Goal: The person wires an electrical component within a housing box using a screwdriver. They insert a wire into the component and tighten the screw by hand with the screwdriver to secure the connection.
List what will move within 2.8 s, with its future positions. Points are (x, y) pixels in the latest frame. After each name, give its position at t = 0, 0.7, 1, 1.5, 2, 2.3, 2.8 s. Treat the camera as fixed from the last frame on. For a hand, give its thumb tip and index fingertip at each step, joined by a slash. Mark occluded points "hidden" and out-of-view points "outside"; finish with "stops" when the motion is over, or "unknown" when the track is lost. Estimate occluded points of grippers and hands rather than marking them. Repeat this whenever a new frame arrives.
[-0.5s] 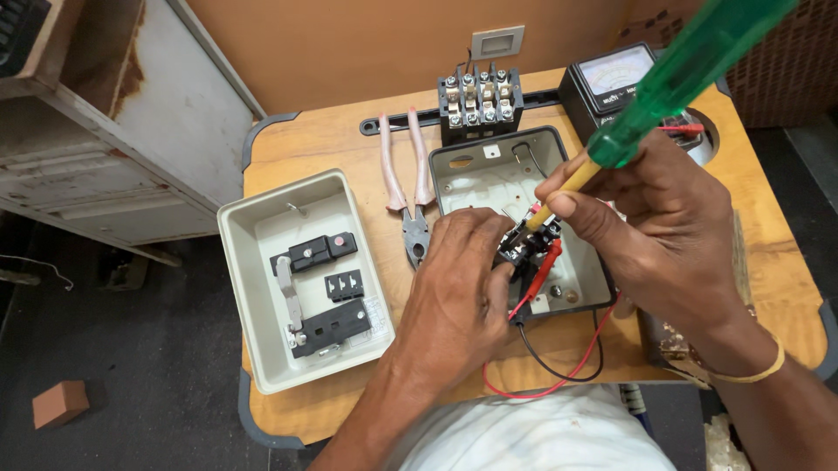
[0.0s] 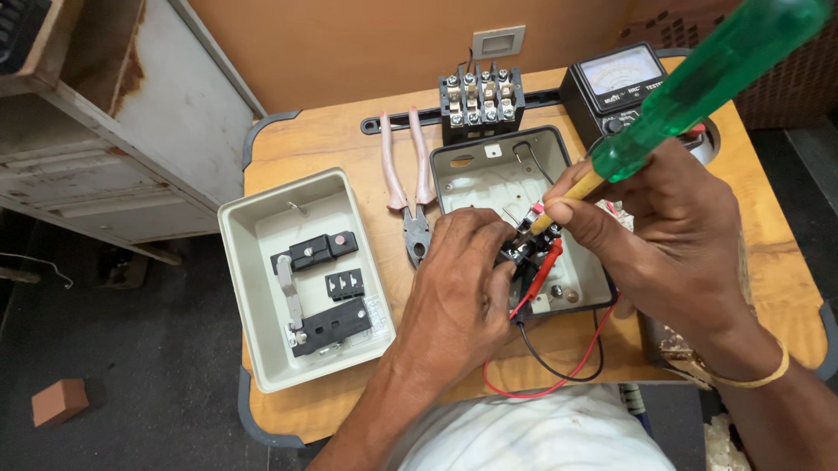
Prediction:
green-handled screwdriver: (661, 115) (643, 132) (613, 125) (583, 125) (585, 115) (600, 127) (609, 130)
right hand: (560, 208)/(578, 166) (549, 226)/(566, 188) (543, 221)/(545, 193) (524, 223)/(527, 182) (533, 218)/(527, 171) (530, 219)/(533, 185) (532, 220)/(531, 177)

